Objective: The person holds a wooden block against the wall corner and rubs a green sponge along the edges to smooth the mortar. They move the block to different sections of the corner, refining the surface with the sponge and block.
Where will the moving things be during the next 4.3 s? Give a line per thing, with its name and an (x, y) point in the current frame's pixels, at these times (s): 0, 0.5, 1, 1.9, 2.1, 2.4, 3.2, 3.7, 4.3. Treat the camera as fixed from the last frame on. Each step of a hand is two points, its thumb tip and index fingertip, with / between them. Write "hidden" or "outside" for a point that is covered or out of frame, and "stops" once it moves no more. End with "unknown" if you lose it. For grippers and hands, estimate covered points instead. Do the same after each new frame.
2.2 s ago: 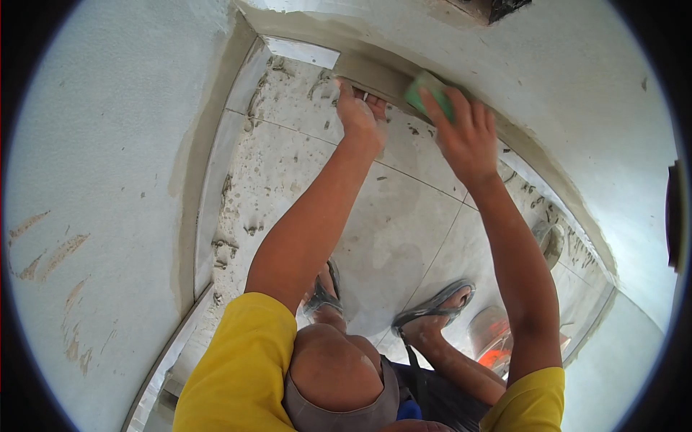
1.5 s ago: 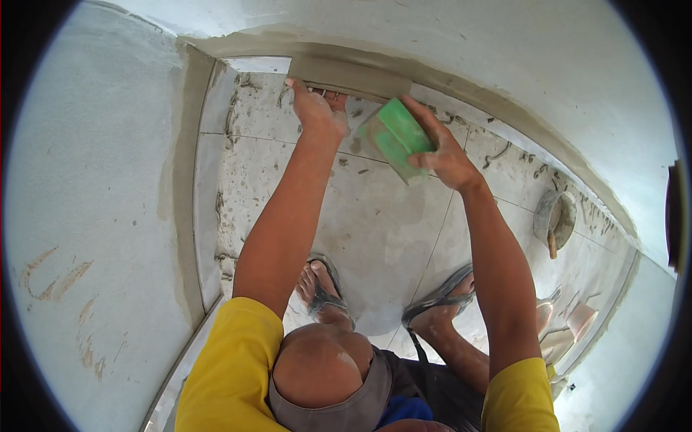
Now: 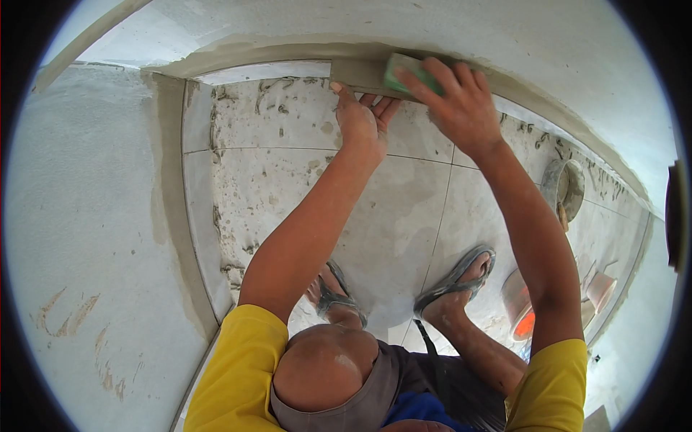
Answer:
green sponge: (415, 77) (399, 71) (357, 66) (510, 167) (509, 205) (476, 164) (459, 128) (474, 131) (522, 145)
flat mortar-coated wooden block: (381, 79) (373, 78) (388, 82) (392, 83) (394, 83) (394, 84) (389, 81) (408, 85) (459, 97)
left hand: (335, 83)/(362, 80) (334, 84)/(360, 81) (332, 84)/(356, 80) (330, 84)/(359, 78) (329, 74)/(358, 76) (335, 73)/(363, 79) (342, 75)/(356, 76) (362, 78)/(376, 80) (416, 89)/(428, 92)
right hand: (445, 97)/(407, 73) (434, 92)/(391, 74) (394, 86)/(349, 73) (528, 185)/(514, 141) (516, 237)/(515, 168) (491, 201)/(469, 137) (469, 154)/(448, 102) (489, 152)/(462, 107) (534, 168)/(515, 123)

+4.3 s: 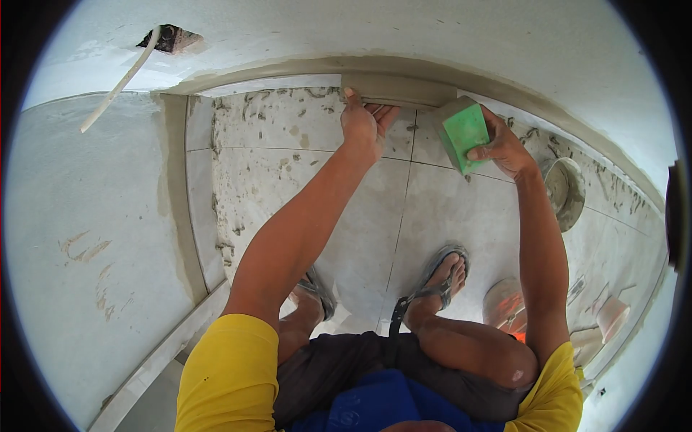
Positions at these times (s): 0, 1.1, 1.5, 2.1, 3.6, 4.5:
green sponge: (463, 133) (384, 81) (447, 94) (422, 87) (451, 194) (448, 146)
flat mortar-coated wooden block: (399, 92) (382, 96) (396, 91) (390, 89) (400, 92) (397, 92)
left hand: (346, 91)/(370, 92) (336, 94)/(368, 89) (335, 95)/(367, 89) (332, 94)/(372, 86) (342, 91)/(367, 86) (345, 91)/(365, 87)
right hand: (472, 157)/(461, 111) (412, 100)/(388, 71) (453, 113)/(439, 81) (440, 105)/(417, 76) (469, 185)/(445, 167) (460, 152)/(448, 104)

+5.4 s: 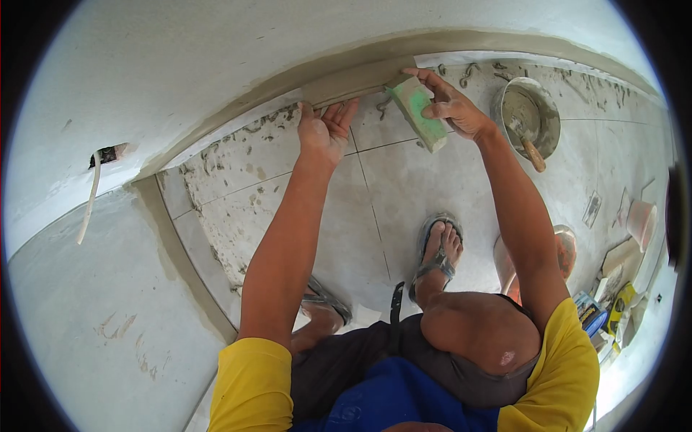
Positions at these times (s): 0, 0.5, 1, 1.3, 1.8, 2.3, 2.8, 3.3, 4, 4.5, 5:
green sponge: (417, 111) (427, 136) (361, 69) (426, 61) (433, 61) (439, 57) (425, 103) (436, 92) (493, 85) (429, 59) (405, 65)
flat mortar-coated wooden block: (358, 83) (366, 80) (337, 89) (364, 80) (364, 80) (365, 81) (364, 81) (366, 80) (423, 68) (404, 79) (427, 70)
left hand: (300, 102)/(327, 92) (307, 100)/(336, 88) (307, 99)/(335, 89) (307, 99)/(334, 89) (306, 100)/(334, 89) (306, 100)/(334, 88) (307, 98)/(334, 89) (312, 96)/(340, 87) (369, 77)/(399, 79) (370, 77)/(396, 74) (367, 79)/(394, 74)
right hand: (429, 114)/(405, 72) (447, 135)/(416, 107) (387, 81)/(346, 71) (430, 77)/(400, 66) (435, 77)/(402, 68) (452, 73)/(417, 60) (440, 126)/(417, 77) (454, 106)/(424, 71) (510, 107)/(483, 65) (450, 73)/(428, 61) (430, 75)/(409, 68)

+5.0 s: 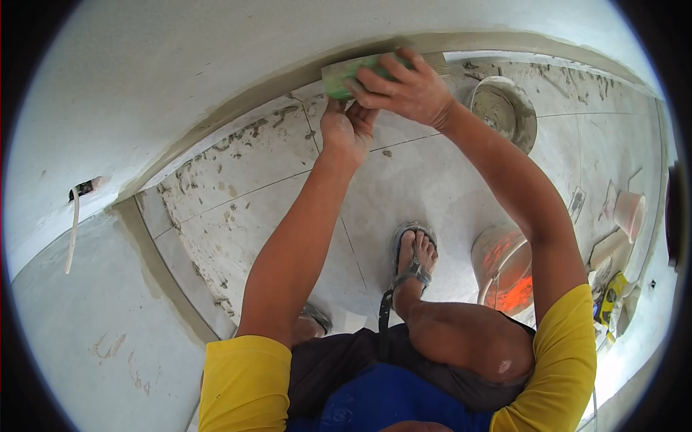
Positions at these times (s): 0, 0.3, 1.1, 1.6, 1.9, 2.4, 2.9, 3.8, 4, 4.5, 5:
green sponge: (359, 77) (460, 60) (343, 76) (386, 69) (478, 102) (449, 98) (413, 102) (307, 138) (275, 164) (305, 179) (272, 158)
flat mortar-coated wooden block: (387, 78) (387, 75) (401, 72) (363, 91) (389, 74) (387, 75) (347, 86) (263, 119) (242, 140) (207, 241) (128, 340)
left hand: (324, 93)/(353, 85) (331, 94)/(357, 84) (324, 96)/(352, 83) (319, 94)/(359, 84) (336, 83)/(358, 83) (340, 84)/(353, 86) (300, 98)/(315, 97) (224, 140)/(238, 135) (204, 163)/(217, 157) (164, 215)/(176, 213) (90, 352)/(91, 334)
right hand: (387, 85)/(362, 80) (459, 76)/(443, 63) (378, 82)/(346, 81) (415, 81)/(386, 73) (490, 120)/(485, 80) (458, 120)/(450, 73) (425, 127)/(417, 79) (321, 163)/(313, 111) (290, 188)/(279, 140) (303, 201)/(318, 150) (261, 170)/(289, 146)

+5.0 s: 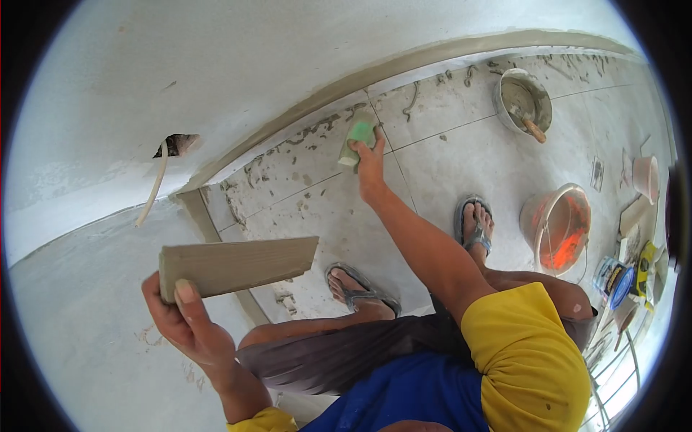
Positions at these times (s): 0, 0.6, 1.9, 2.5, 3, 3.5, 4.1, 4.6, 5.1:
green sponge: (358, 137) (356, 124) (347, 146) (336, 114) (329, 105) (305, 112) (296, 121) (310, 113) (359, 94)
flat mortar-coated wooden block: (240, 266) (276, 250) (266, 235) (253, 249) (251, 245) (258, 238) (264, 240) (260, 242) (267, 243)
left hand: (177, 281)/(181, 265) (224, 264)/(225, 254) (205, 227)/(213, 227) (190, 247)/(198, 245) (187, 245)/(196, 242) (193, 236)/(201, 232) (194, 241)/(204, 236) (187, 248)/(199, 242) (190, 250)/(201, 244)
right hand: (354, 143)/(368, 130) (359, 132)/(371, 110) (362, 145)/(342, 133) (347, 106)/(340, 109) (339, 101)/(347, 104) (329, 103)/(326, 103) (323, 107)/(325, 106) (338, 100)/(344, 101) (378, 90)/(382, 89)

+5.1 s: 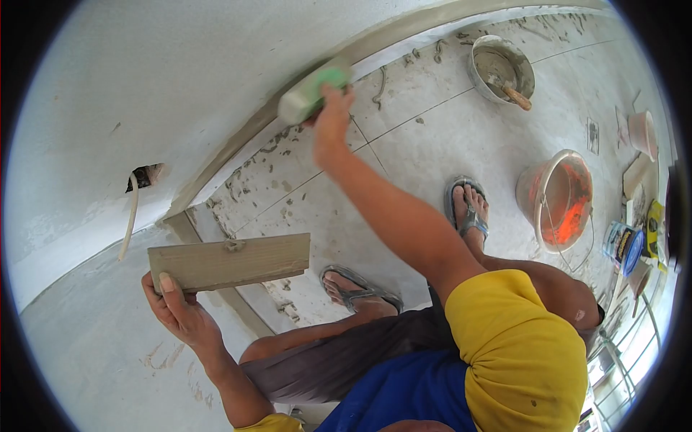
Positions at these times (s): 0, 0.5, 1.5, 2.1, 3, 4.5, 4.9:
green sponge: (315, 91) (360, 69) (244, 161) (258, 128) (217, 174) (176, 213) (178, 225)
flat mortar-coated wooden block: (230, 262) (229, 255) (173, 330) (180, 340) (171, 340) (175, 335) (182, 345)
left hand: (158, 279)/(169, 271) (156, 271)/(170, 264) (131, 373)/(124, 358) (142, 377)/(131, 363) (141, 374)/(127, 364) (149, 366)/(133, 360) (150, 381)/(133, 377)
right hand: (332, 82)/(340, 81) (370, 61)/(387, 60) (241, 159)/(257, 149) (252, 139)/(277, 132) (230, 170)/(250, 151) (193, 201)/(187, 201) (190, 213)/(186, 212)

